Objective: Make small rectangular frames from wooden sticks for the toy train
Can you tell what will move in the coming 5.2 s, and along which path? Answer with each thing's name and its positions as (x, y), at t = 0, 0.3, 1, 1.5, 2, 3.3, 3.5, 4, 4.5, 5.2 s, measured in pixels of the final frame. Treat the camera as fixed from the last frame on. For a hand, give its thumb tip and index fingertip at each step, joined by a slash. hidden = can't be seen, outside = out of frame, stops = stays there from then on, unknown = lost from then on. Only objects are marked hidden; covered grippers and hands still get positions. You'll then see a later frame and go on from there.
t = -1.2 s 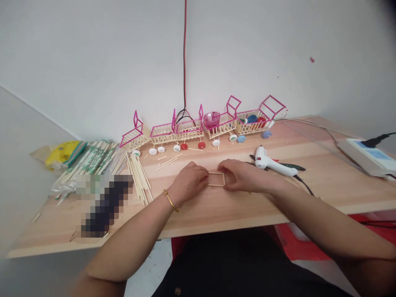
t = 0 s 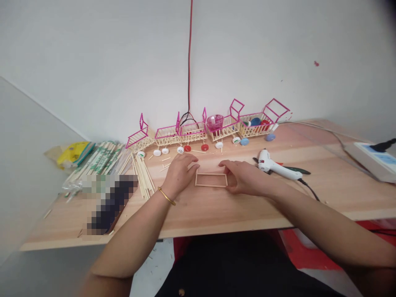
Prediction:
left hand: (198, 165)/(199, 161) (198, 163)/(198, 159) (199, 165)/(200, 161) (202, 167)/(202, 161) (216, 183)/(214, 164) (198, 159)/(193, 148) (200, 162)/(197, 149) (221, 182)/(224, 161) (224, 179)/(223, 164) (224, 179)/(223, 167)
right hand: (228, 187)/(219, 166) (228, 186)/(219, 165) (228, 186)/(218, 165) (228, 183)/(218, 164) (226, 182)/(217, 163) (229, 179)/(220, 162) (230, 179)/(220, 161) (230, 178)/(221, 159) (229, 178)/(218, 155) (229, 177)/(218, 156)

